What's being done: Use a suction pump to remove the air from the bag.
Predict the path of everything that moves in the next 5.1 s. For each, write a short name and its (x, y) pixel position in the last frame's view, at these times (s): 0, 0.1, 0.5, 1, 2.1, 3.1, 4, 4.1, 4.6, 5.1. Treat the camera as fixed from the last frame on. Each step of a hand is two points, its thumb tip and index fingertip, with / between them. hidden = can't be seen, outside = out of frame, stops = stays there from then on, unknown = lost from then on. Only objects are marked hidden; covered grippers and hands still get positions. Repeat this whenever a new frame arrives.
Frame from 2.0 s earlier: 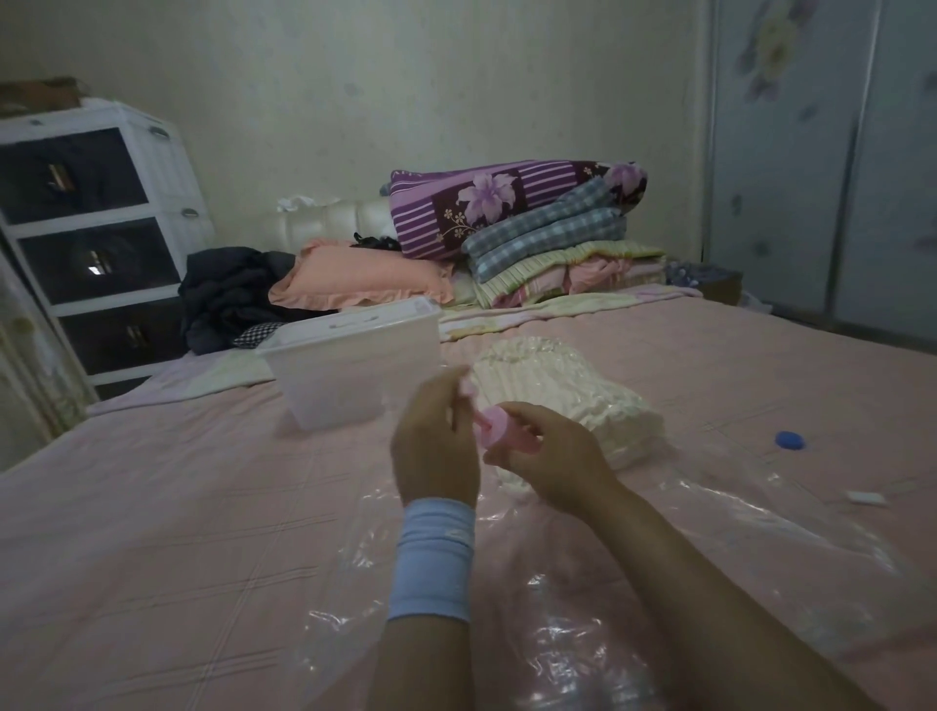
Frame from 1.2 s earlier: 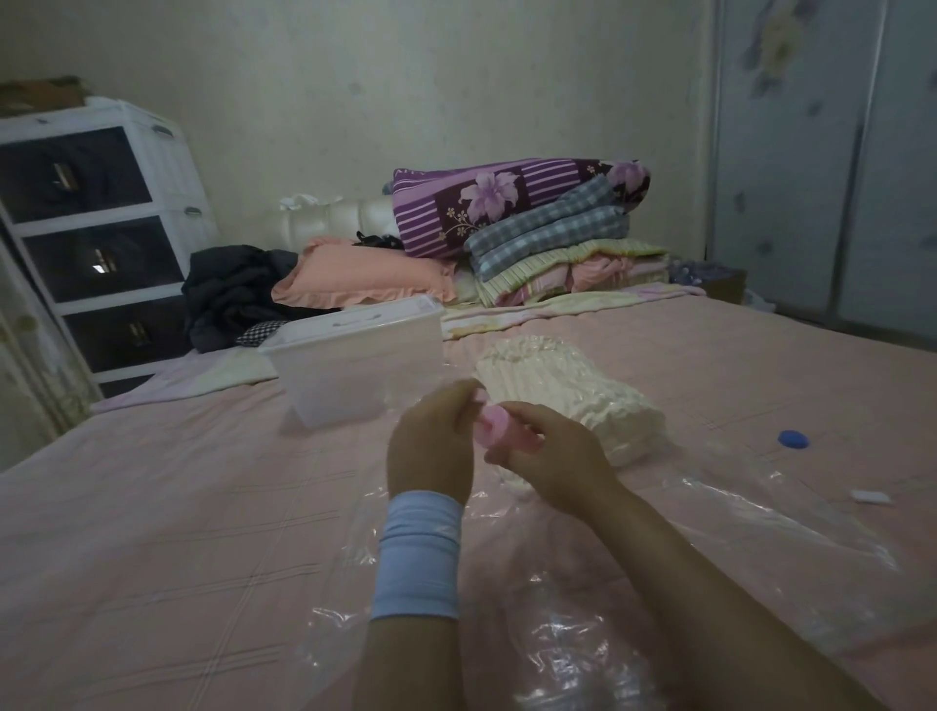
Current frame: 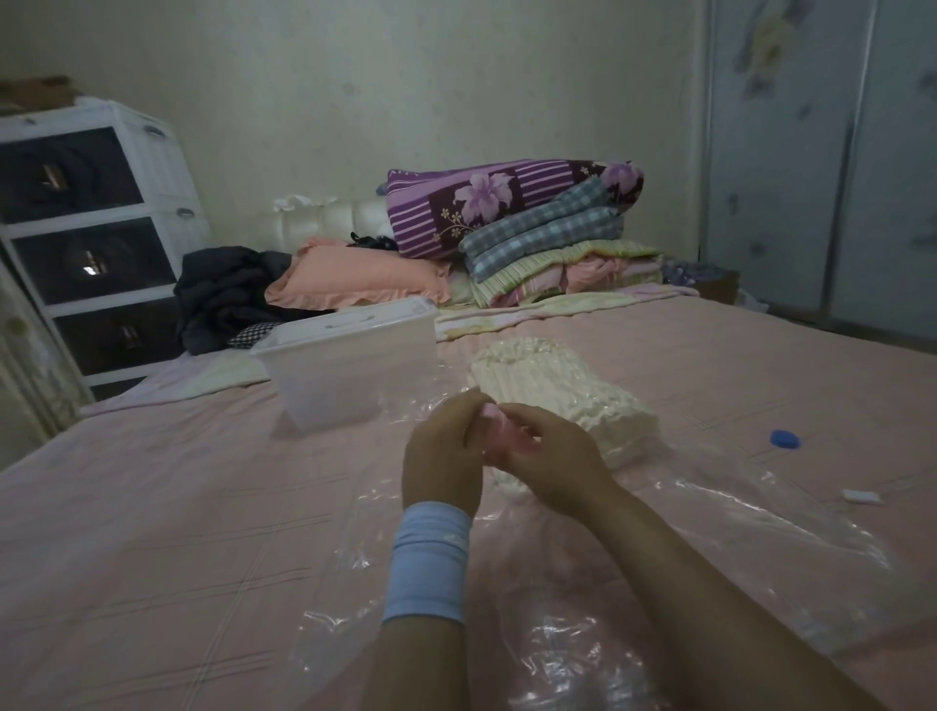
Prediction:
pink hand suction pump: (502, 432) (499, 428) (504, 425) (497, 421) (529, 431) (597, 420) (606, 422) (601, 432) (593, 439) (588, 425)
left hand: (483, 407)/(494, 406) (471, 386)/(479, 388) (448, 360)/(452, 343) (393, 300)/(391, 287) (518, 404)/(527, 383) (618, 450)/(611, 401) (630, 445)/(617, 408) (629, 443)/(617, 413) (612, 446)/(609, 416) (610, 447)/(601, 408)
right hand: (478, 450)/(488, 408) (481, 452)/(492, 408) (487, 452)/(497, 409) (488, 453)/(499, 408) (499, 445)/(503, 410) (611, 373)/(608, 376) (629, 383)/(595, 372) (618, 412)/(592, 409) (606, 416)/(581, 412) (604, 375)/(576, 369)

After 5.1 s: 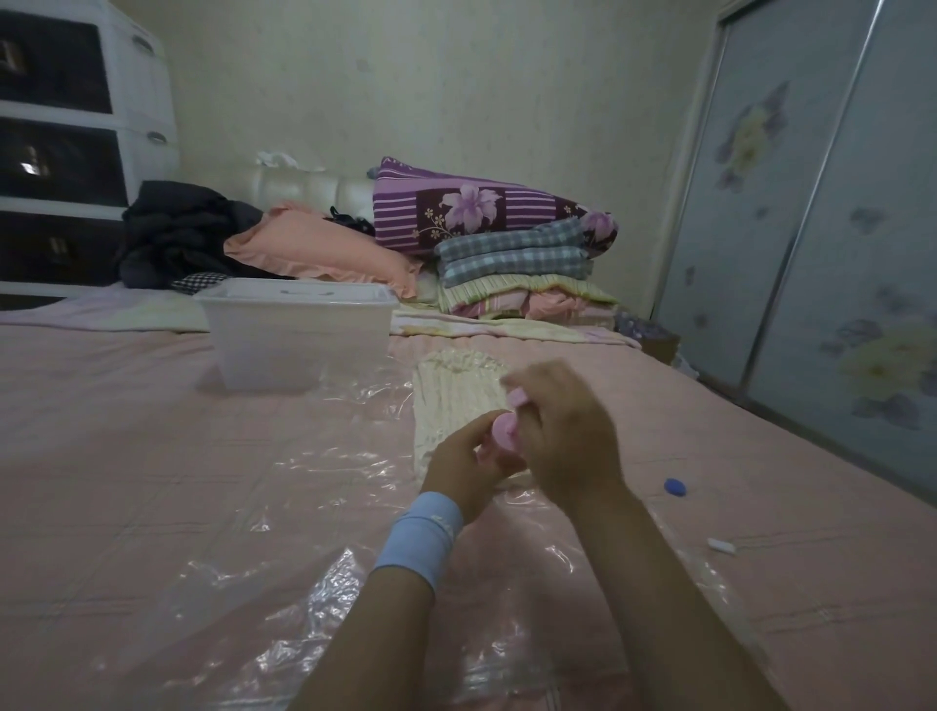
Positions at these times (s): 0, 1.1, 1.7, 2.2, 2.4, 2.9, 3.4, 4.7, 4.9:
right hand: (528, 392)/(507, 382) (536, 364)/(511, 349) (544, 382)/(525, 380) (564, 349)/(539, 333) (525, 432)/(506, 424) (522, 414)/(502, 406) (540, 369)/(515, 359) (522, 426)/(509, 427) (543, 366)/(529, 370)

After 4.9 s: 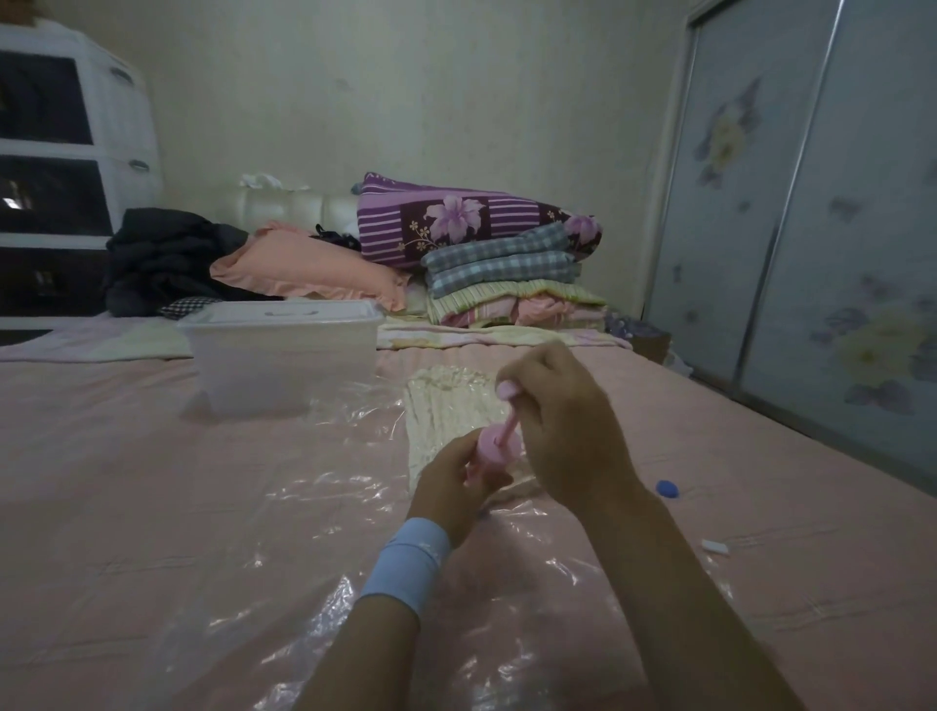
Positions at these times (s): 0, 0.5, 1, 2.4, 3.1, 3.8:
pink hand suction pump: (495, 447) (497, 458) (492, 460) (489, 464) (474, 470) (458, 472)
left hand: (508, 472)/(505, 435) (507, 472)/(512, 456) (504, 475)/(507, 454) (499, 473)/(500, 458) (481, 484)/(486, 443) (463, 410)/(457, 414)
right hand: (515, 380)/(503, 383) (507, 431)/(497, 435) (501, 427)/(488, 425) (499, 442)/(484, 438) (478, 446)/(461, 431) (431, 449)/(438, 424)

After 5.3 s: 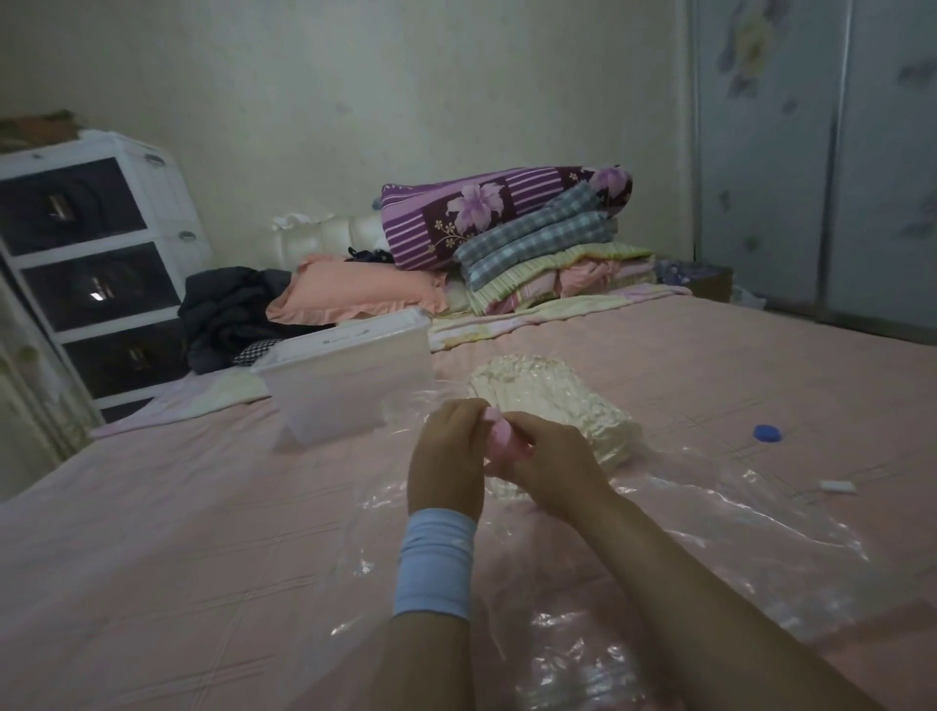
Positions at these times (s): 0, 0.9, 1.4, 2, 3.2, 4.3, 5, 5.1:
pink hand suction pump: (504, 441) (491, 439) (499, 442) (496, 441) (501, 451) (499, 443) (542, 461) (545, 459)
left hand: (485, 415)/(491, 416) (468, 404)/(474, 407) (464, 387)/(473, 383) (425, 329)/(426, 328) (487, 420)/(493, 427) (445, 344)/(441, 342) (528, 435)/(521, 393) (546, 453)/(549, 419)
right hand: (482, 461)/(490, 424) (476, 464)/(483, 428) (479, 470)/(491, 432) (486, 478)/(490, 429) (481, 459)/(485, 443) (488, 476)/(492, 427) (529, 428)/(530, 379) (534, 427)/(526, 406)

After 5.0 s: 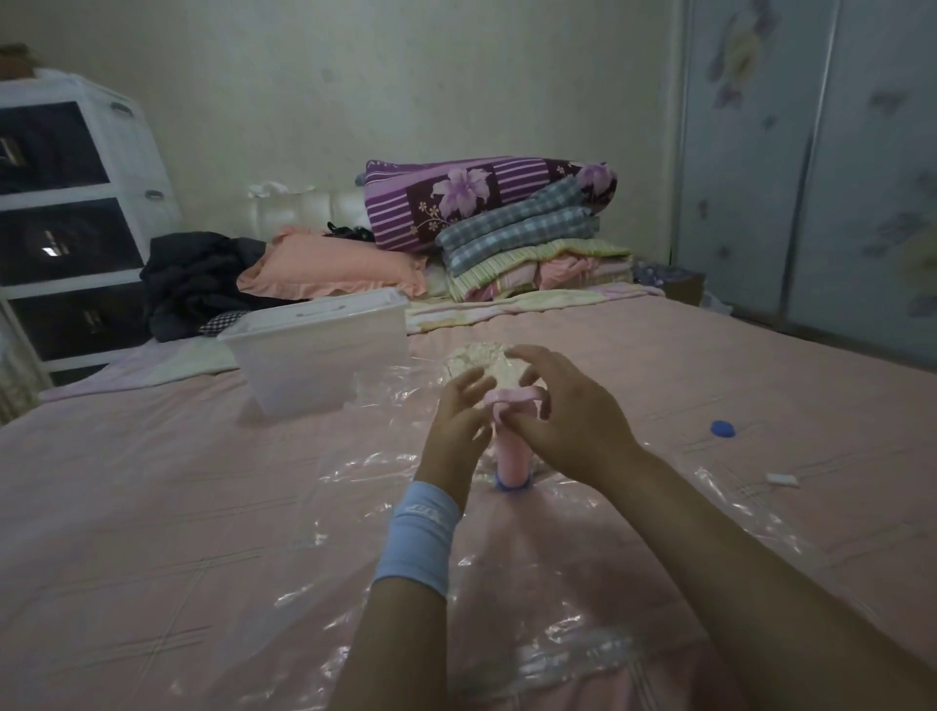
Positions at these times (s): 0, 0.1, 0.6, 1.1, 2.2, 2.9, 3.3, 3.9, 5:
pink hand suction pump: (511, 441) (514, 440) (523, 416) (514, 423) (515, 430) (518, 429) (518, 427) (515, 424) (688, 397)
left hand: (499, 415)/(495, 374) (516, 434)/(521, 402) (550, 434)/(537, 402) (548, 436)/(535, 412) (526, 445)/(518, 410) (533, 455)/(514, 409) (533, 455)/(511, 416) (520, 455)/(516, 415) (685, 413)/(671, 376)
right hand: (501, 409)/(505, 360) (506, 407)/(499, 387) (523, 366)/(515, 368) (517, 398)/(492, 387) (501, 426)/(512, 374) (501, 434)/(513, 392) (498, 437)/(510, 396) (511, 427)/(515, 395) (702, 392)/(714, 368)

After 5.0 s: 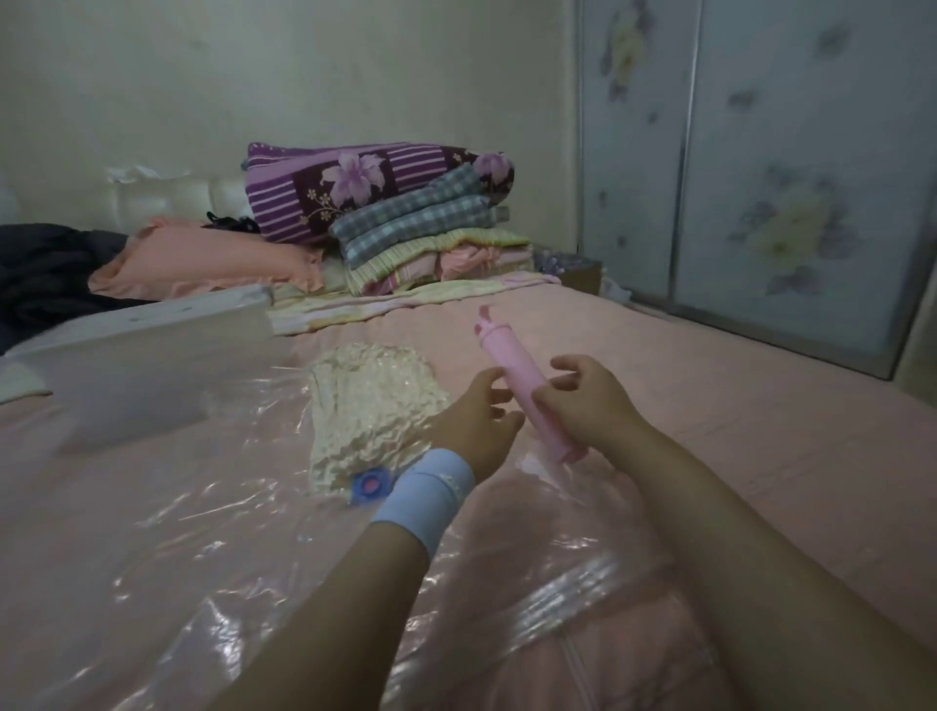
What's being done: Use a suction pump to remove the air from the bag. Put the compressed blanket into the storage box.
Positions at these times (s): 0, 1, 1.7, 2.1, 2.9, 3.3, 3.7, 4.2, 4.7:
pink hand suction pump: (529, 388) (552, 437) stops
blue round valve cap: hidden hidden (362, 459) (343, 481) (350, 495) stops
left hand: (517, 408)/(507, 369) (546, 412)/(542, 396) (353, 513)/(339, 452) (356, 526)/(323, 446) (359, 523)/(340, 431) stops
right hand: (535, 384)/(553, 357) (581, 426)/(563, 417) (371, 484)/(365, 454) (361, 498)/(359, 481) (367, 503)/(354, 489) (371, 496)/(361, 482) (375, 487)/(364, 478) (364, 489)/(366, 472) (362, 497)/(361, 490)

